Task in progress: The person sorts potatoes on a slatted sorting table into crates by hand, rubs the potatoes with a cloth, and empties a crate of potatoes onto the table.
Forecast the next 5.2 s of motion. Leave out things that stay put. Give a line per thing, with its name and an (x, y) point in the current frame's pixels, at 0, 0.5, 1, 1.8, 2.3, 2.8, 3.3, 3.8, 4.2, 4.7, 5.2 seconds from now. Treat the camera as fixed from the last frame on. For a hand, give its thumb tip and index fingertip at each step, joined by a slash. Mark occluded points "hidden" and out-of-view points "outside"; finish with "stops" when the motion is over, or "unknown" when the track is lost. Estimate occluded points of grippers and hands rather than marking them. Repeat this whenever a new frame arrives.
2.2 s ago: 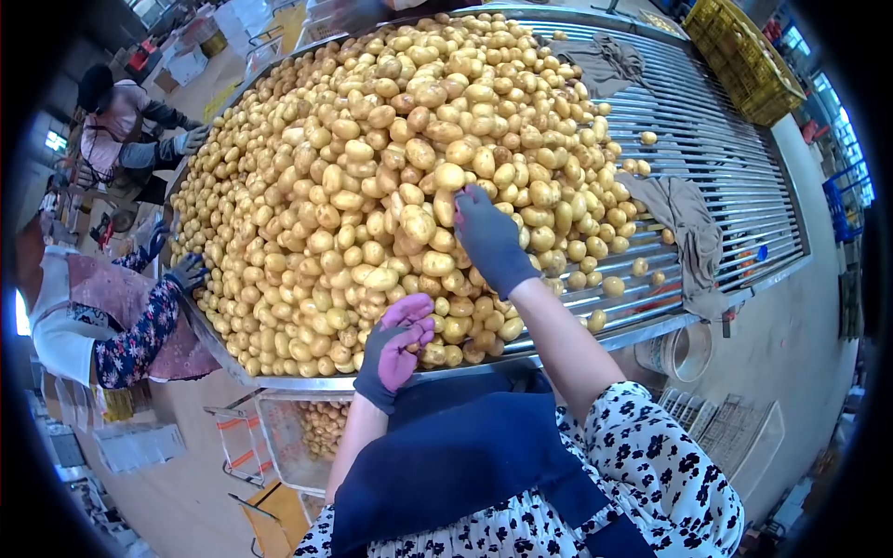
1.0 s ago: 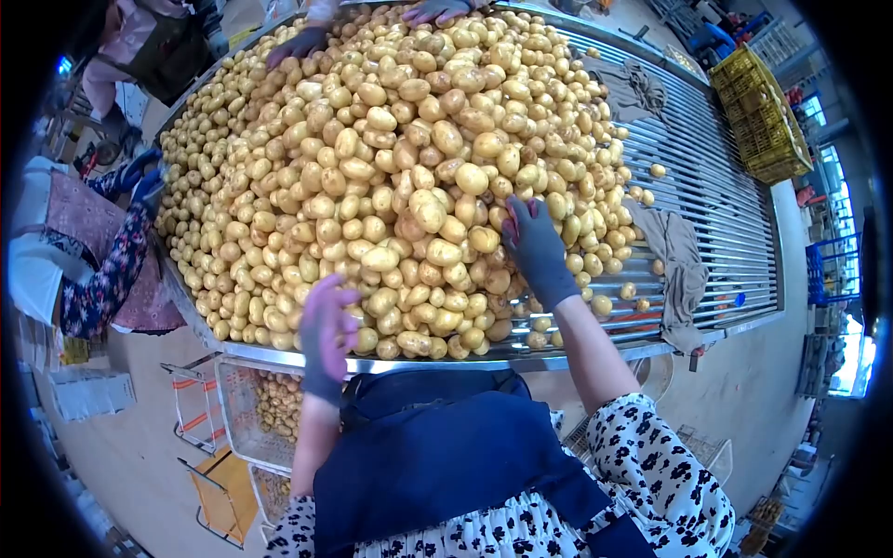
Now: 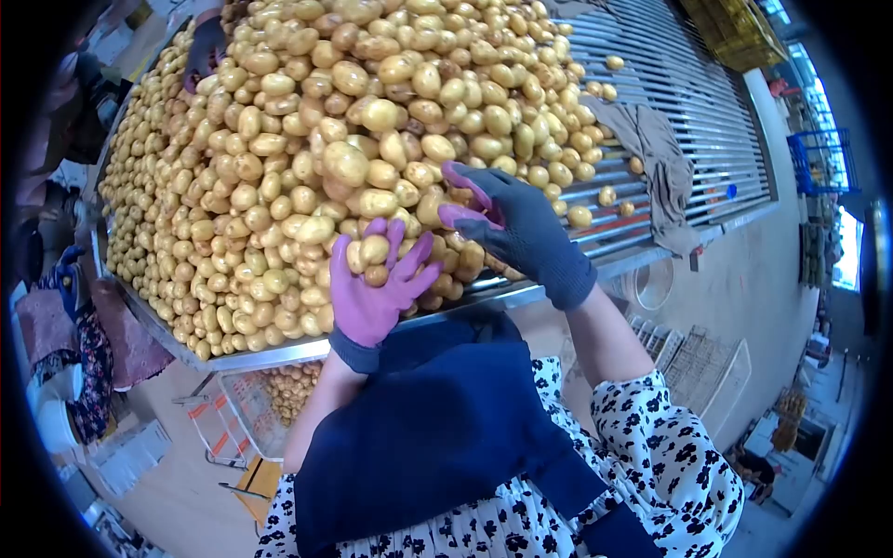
handful of small potatoes: (368, 257) (420, 283) (459, 273) (407, 278) (268, 361) (197, 443) hidden hidden hidden hidden hidden
pair of brownish potatoes: hidden hidden hidden hidden hidden (528, 207) (284, 411) hidden hidden hidden hidden
handful of blemished potatoes: hidden hidden hidden hidden hidden hidden hidden hidden (268, 318) (384, 317) (427, 294)
left hand: (350, 244)/(382, 229) (394, 248)/(431, 253) (435, 236)/(467, 256) (376, 244)/(407, 248) (234, 355)/(244, 349) (201, 461)/(191, 449) (250, 405)/(262, 384) (295, 322)/(280, 298) (286, 308)/(281, 293) (398, 301)/(406, 279) (427, 266)/(448, 258)
right hand: (464, 195)/(468, 163) (517, 255)/(515, 249) (553, 211)/(561, 191) (472, 198)/(462, 174) (501, 230)/(512, 200) (516, 211)/(523, 182) (295, 410)/(262, 380) (496, 287)/(490, 274) (466, 295)/(454, 275) (491, 270)/(492, 247) (482, 260)/(487, 231)

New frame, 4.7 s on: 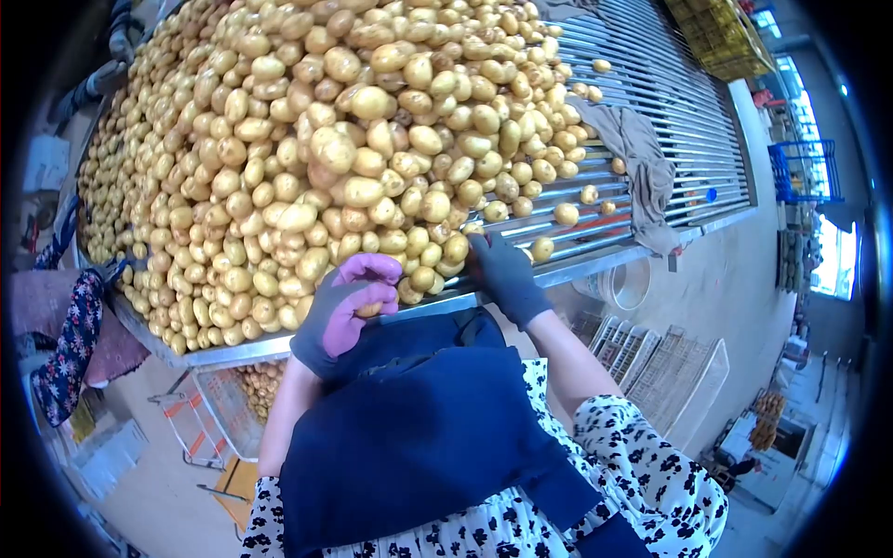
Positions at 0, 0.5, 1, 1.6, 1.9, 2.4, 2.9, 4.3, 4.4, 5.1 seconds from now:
handful of blemished potatoes: (368, 307) (412, 284) (371, 282) (384, 275) (379, 270) (364, 285) (262, 378) hidden hidden hidden
yellow potato: hidden hidden hidden hidden hidden hidden hidden (358, 287) (333, 286) (279, 413)
round potato: hidden hidden hidden hidden hidden hidden hidden hidden (395, 231) (230, 412)
left hand: (382, 290)/(391, 268) (413, 255)/(433, 249) (357, 242)/(391, 244) (355, 233)/(381, 241) (354, 232)/(384, 221) (338, 248)/(372, 236) (226, 374)/(233, 349) (351, 269)/(364, 244) (356, 294)/(335, 244) (281, 411)/(276, 397)
right hand: (474, 263)/(475, 241) (468, 251)/(472, 222) (433, 245)/(431, 223) (441, 206)/(447, 156) (435, 206)/(434, 168) (416, 229)/(406, 191) (339, 332)/(313, 298) (423, 240)/(421, 205) (393, 242)/(377, 211) (253, 433)/(211, 392)

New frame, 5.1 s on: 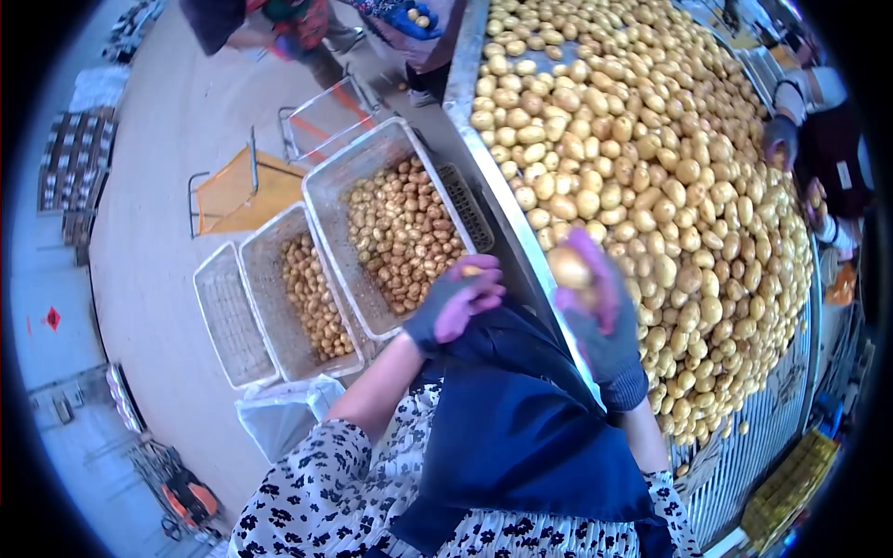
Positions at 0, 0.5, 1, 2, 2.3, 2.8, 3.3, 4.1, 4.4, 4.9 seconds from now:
round potato: (569, 268) (576, 287) hidden hidden hidden hidden hidden hidden hidden hidden
left hand: (483, 277)/(487, 265) (357, 251)/(365, 247) (592, 228)/(589, 182) (669, 180)/(668, 148) (631, 91)/(625, 77) (611, 126)/(607, 119) (581, 124)/(594, 138) (461, 166)/(459, 157) (637, 157)/(640, 144) (650, 160)/(659, 163)
right hand: (559, 302)/(582, 240) (564, 285)/(576, 251) (642, 314)/(674, 297) (648, 313)/(662, 300) (650, 312)/(666, 297) (650, 313)/(668, 296) (693, 298)/(703, 274) (650, 269)/(675, 251) (682, 264)/(697, 247) (715, 265)/(731, 257)

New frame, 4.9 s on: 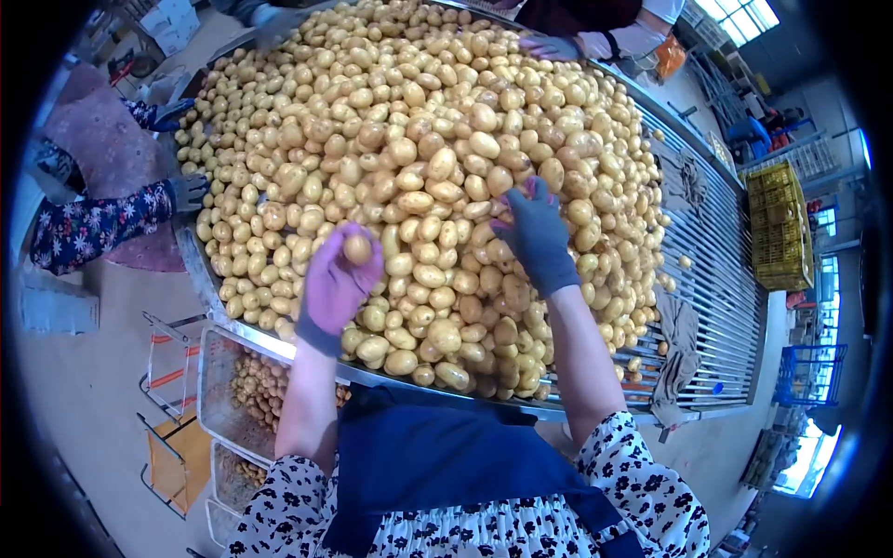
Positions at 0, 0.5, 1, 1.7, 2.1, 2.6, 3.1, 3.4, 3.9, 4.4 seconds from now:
few brownish potatoes: (357, 248) (393, 337) (306, 376) hidden hidden hidden hidden hidden hidden hidden
yellow potato: hidden hidden hidden (337, 298) (156, 468) hidden hidden hidden hidden hidden
left hand: (339, 238)/(350, 229) (393, 323)/(403, 287) (275, 372)/(284, 352) (297, 333)/(315, 311) (154, 469)/(153, 446) (410, 310)/(386, 270) (344, 201)/(323, 165) (469, 208)/(466, 175) (285, 310)/(307, 293) (215, 449)/(215, 443)
right hand: (498, 228)/(507, 205) (495, 232)/(511, 210) (368, 287)/(363, 247) (361, 297)/(348, 246) (447, 290)/(449, 243) (439, 320)/(434, 287) (512, 234)/(517, 207) (505, 172)/(525, 147) (384, 321)/(381, 284) (513, 240)/(500, 207)

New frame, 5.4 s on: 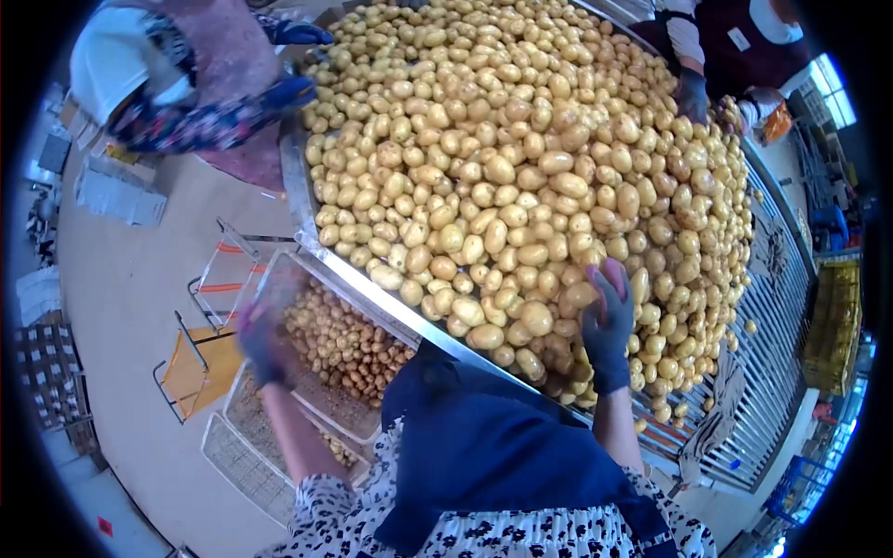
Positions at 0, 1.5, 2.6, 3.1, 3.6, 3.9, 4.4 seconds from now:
left hand: (264, 320)/(253, 305) (490, 274)/(484, 264) (399, 276)/(386, 252) (452, 227)/(436, 189) (579, 179)/(570, 143) (573, 244)/(569, 234) (576, 118)/(578, 104)
right hand: (594, 305)/(591, 268) (590, 247)/(596, 218) (565, 310)/(575, 276) (541, 307)/(561, 270) (594, 249)/(603, 216) (661, 196)/(671, 166) (589, 224)/(605, 207)

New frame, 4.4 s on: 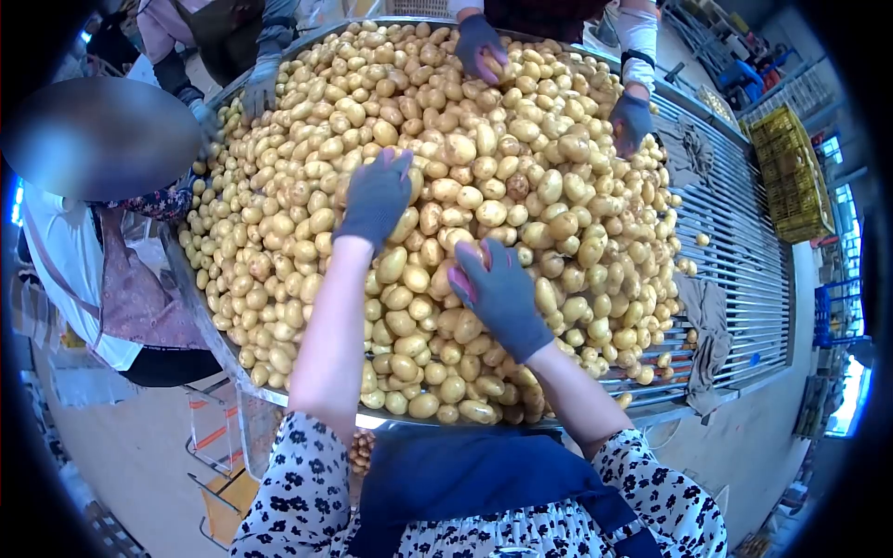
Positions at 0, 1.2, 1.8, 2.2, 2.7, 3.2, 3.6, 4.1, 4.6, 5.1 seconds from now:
handful of brownish potatoes: hidden (383, 340) (384, 318) (346, 384) (284, 461) hidden hidden hidden hidden hidden
three brown potatoes: hidden hidden hidden hidden hidden hidden hidden hidden (508, 169) (564, 248)
left hand: (399, 170)/(398, 150) (349, 313)/(382, 295) (342, 298)/(373, 279) (311, 367)/(338, 350) (257, 462)/(270, 450) (401, 186)/(403, 169) (409, 177)/(403, 164) (241, 502)/(235, 500) (344, 311)/(332, 290) (366, 244)/(367, 229)
right hand: (455, 273)/(462, 249) (455, 178)/(456, 177) (503, 187)/(503, 172) (445, 284)/(448, 251) (468, 237)/(454, 219) (463, 195)/(437, 175) (454, 184)/(439, 178) (460, 204)/(436, 183) (498, 190)/(515, 149) (608, 229)/(584, 202)

